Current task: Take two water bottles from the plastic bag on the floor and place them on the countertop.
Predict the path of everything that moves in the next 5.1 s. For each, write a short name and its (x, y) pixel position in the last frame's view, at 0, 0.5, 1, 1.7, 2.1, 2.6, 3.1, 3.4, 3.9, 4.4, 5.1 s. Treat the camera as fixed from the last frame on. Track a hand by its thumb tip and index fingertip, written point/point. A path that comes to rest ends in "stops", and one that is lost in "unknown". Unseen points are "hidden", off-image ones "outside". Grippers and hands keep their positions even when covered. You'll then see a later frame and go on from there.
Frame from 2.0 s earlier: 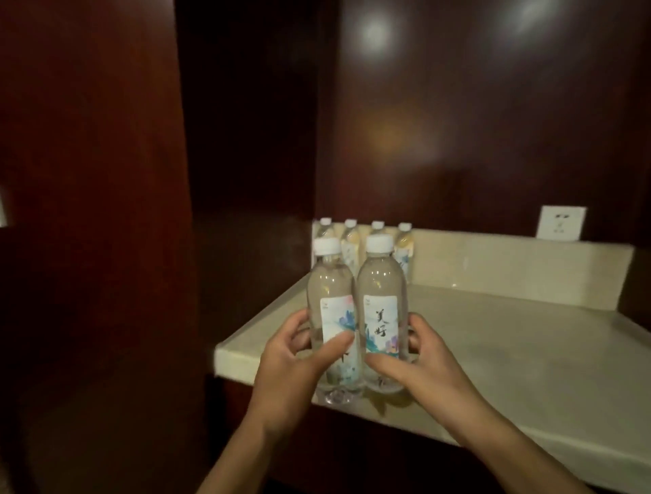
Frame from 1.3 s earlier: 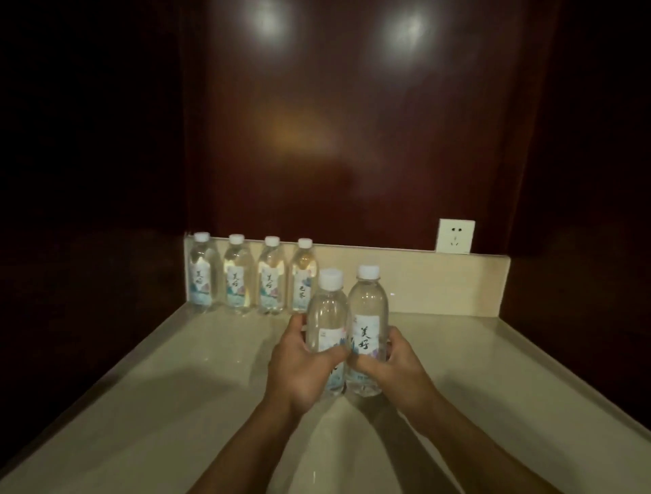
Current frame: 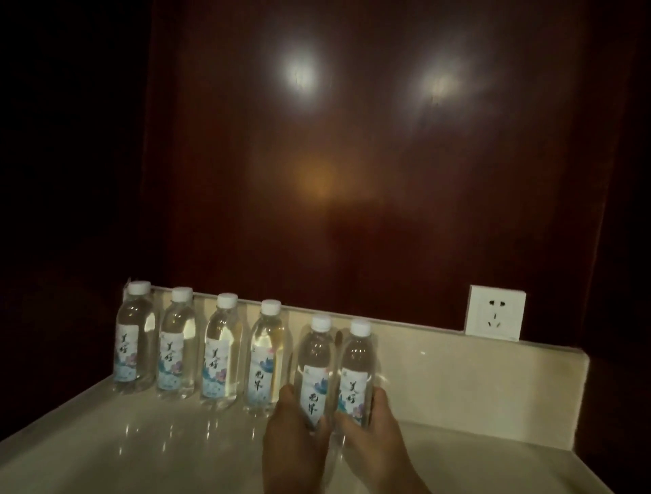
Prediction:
clear water bottle with white cap: (315, 375) (311, 369) (311, 368) (312, 367) (313, 367) (313, 362) (308, 364) (308, 364) (308, 364) hidden hidden
clear water bottle with white cap: (355, 379) (357, 374) (356, 374) (363, 374) (364, 370) (364, 366) (364, 367) (364, 367) (364, 367) hidden hidden
left hand: (334, 413)/(307, 395) (317, 407)/(302, 404) (316, 400)/(301, 398) (319, 398)/(298, 387) (320, 403)/(294, 387) (319, 406)/(296, 395) (308, 405)/(289, 390) (194, 413)/(199, 408) unknown
right hand: (325, 426)/(344, 396) (337, 407)/(357, 401) (335, 409)/(353, 401) (336, 404)/(354, 400) (327, 412)/(355, 406) (332, 410)/(355, 402) (333, 398)/(363, 378) (230, 409)/(233, 408) unknown

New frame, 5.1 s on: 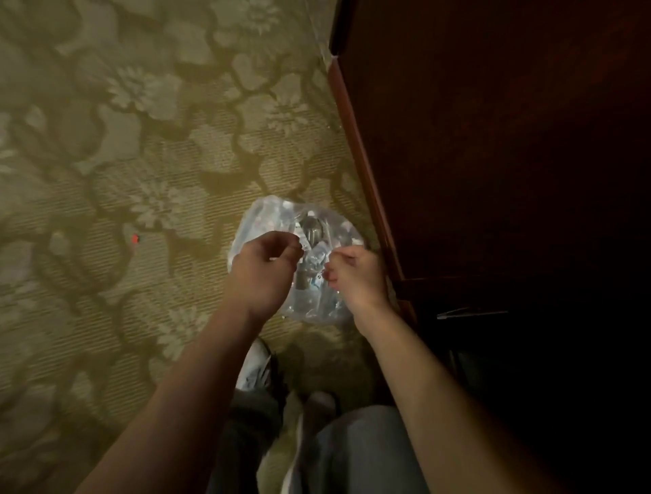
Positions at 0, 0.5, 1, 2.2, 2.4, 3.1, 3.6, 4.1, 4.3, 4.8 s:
clear water bottle with white cap: hidden hidden hidden (270, 257) (276, 253) (304, 229) (379, 241) hidden hidden hidden
clear water bottle with white cap: hidden hidden hidden (323, 255) (323, 254) (325, 256) (435, 283) hidden hidden hidden
left hand: (298, 240)/(311, 244) (284, 239)/(285, 233) (281, 239)/(276, 230) (291, 254)/(278, 245) (297, 253)/(282, 239) (314, 247)/(303, 221) (492, 244)/(421, 216) unknown
right hand: (327, 256)/(323, 251) (273, 252)/(284, 266) (266, 250)/(283, 260) (311, 260)/(344, 250) (317, 263)/(346, 259) (316, 242)/(332, 226) (469, 189)/(445, 181) unknown

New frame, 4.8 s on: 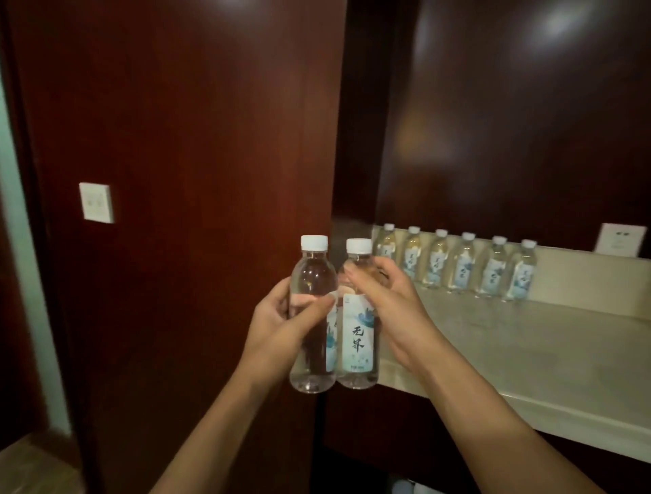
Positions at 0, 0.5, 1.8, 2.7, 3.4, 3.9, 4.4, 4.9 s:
clear water bottle with white cap: (313, 316) (445, 304) (556, 301) (545, 286) (538, 279) stops
clear water bottle with white cap: (358, 316) (490, 308) (597, 303) (577, 289) (572, 285) stops
left hand: (332, 308)/(327, 288) (487, 283)/(458, 267) (581, 323)/(554, 300) (569, 299)/(538, 290) (557, 299)/(538, 296) stops
right hand: (344, 267)/(347, 262) (486, 258)/(487, 245) (574, 308)/(590, 295) (566, 303)/(578, 293) (563, 297)/(579, 298) (567, 296)/(582, 297) stops

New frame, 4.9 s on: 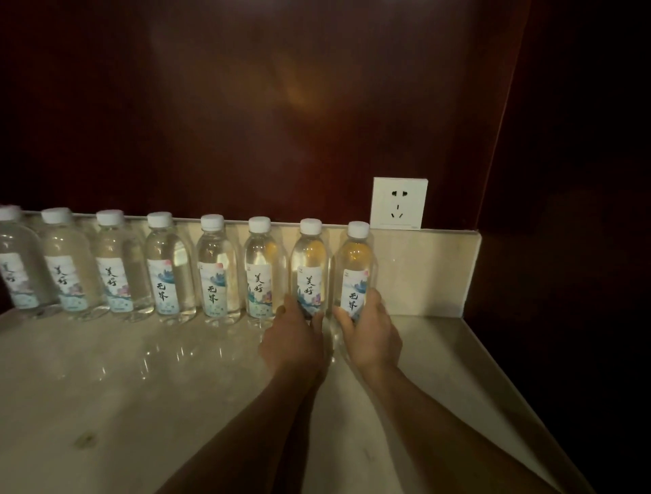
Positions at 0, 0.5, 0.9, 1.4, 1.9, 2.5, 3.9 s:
left hand: (320, 308)/(299, 305) (320, 306)/(300, 305) (313, 297)/(291, 297) (255, 304)/(264, 313) outside unknown
right hand: (332, 306)/(363, 296) (337, 309)/(363, 299) (343, 290)/(370, 280) (308, 289)/(315, 316) (26, 469)/outside unknown

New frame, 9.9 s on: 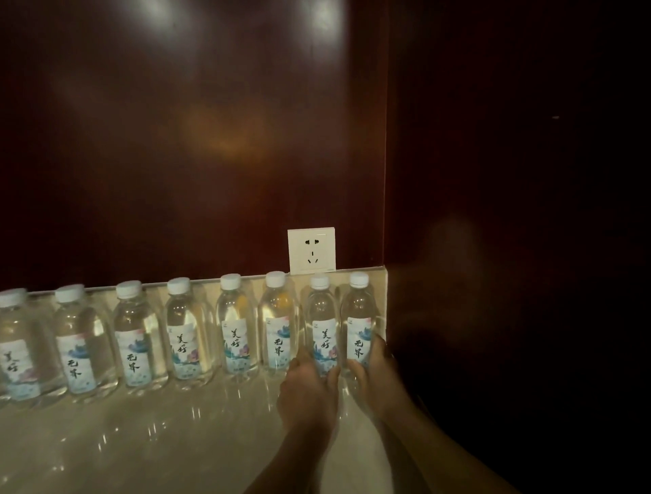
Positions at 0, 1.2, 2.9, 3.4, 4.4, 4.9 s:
clear water bottle with white cap: (359, 323) (358, 316) (359, 314) (360, 313) (364, 309) (364, 309)
left hand: (335, 356)/(309, 342) (331, 349)/(308, 340) (336, 345)/(315, 340) (328, 354)/(315, 349) (327, 360)/(304, 347) outside/(112, 483)
right hand: (343, 360)/(364, 330) (348, 349)/(367, 320) (351, 346)/(373, 324) (347, 354)/(365, 340) (331, 365)/(351, 349) outside

